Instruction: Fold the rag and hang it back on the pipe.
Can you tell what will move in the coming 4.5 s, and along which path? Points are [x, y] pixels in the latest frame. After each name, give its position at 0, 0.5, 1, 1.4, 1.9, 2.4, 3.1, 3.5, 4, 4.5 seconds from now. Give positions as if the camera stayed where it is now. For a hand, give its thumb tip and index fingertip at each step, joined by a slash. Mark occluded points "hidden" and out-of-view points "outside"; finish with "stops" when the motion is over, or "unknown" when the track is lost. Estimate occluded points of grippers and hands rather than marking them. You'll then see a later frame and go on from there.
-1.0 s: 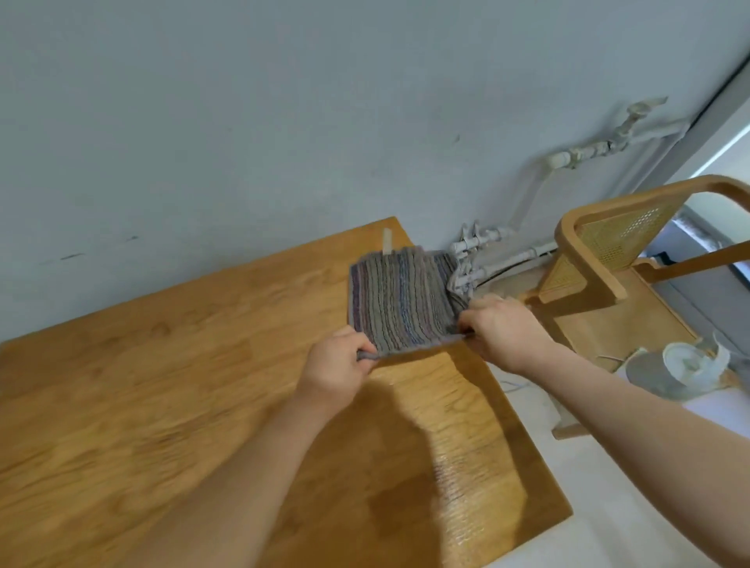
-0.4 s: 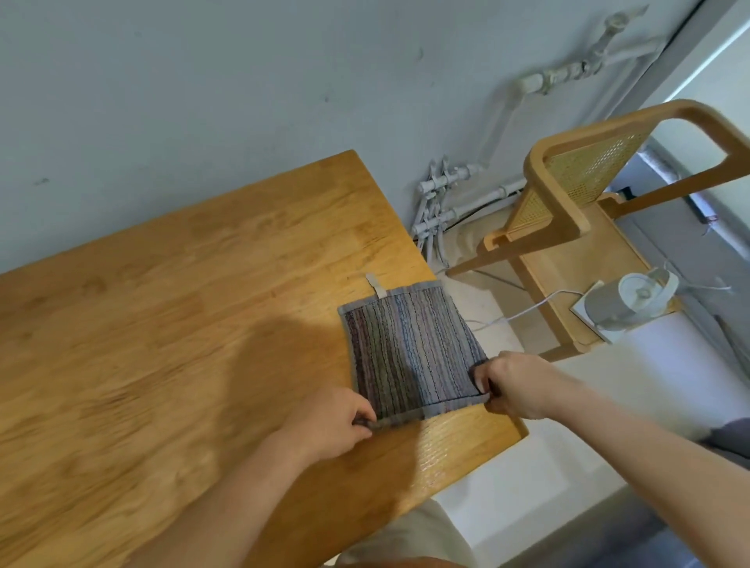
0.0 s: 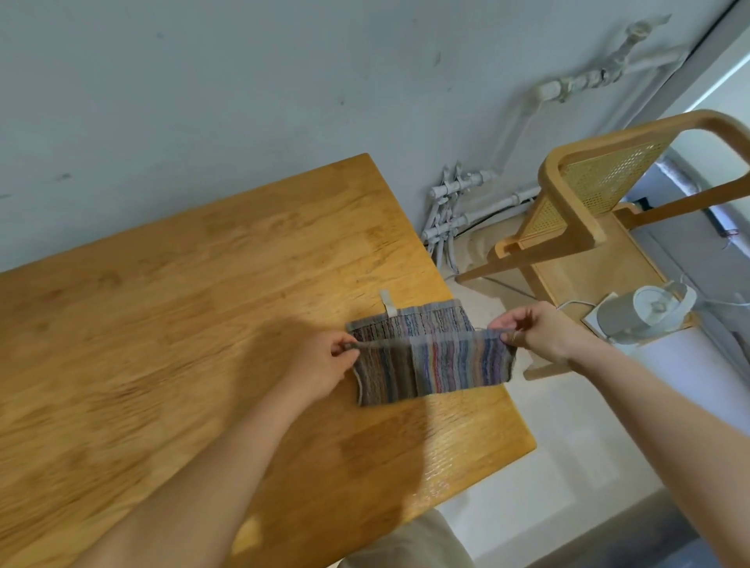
striped cloth rag: [429, 361] [424, 346] [426, 354] [470, 368] outside outside outside [634, 70] [573, 68] [564, 81]
left hand: [357, 349]/[362, 347] [354, 326]/[349, 308] [358, 348]/[349, 338] [365, 408]/[348, 395] outside/[580, 397] outside [744, 80]/[707, 110] [577, 87]/[564, 69] [537, 79]/[532, 66] [538, 94]/[531, 87]
right hand: [506, 337]/[493, 338] [476, 312]/[448, 292] [484, 327]/[484, 320] [536, 346]/[532, 334] outside/[725, 436] outside outside [686, 34]/[693, 21] [608, 52]/[604, 41] [602, 73]/[598, 61]

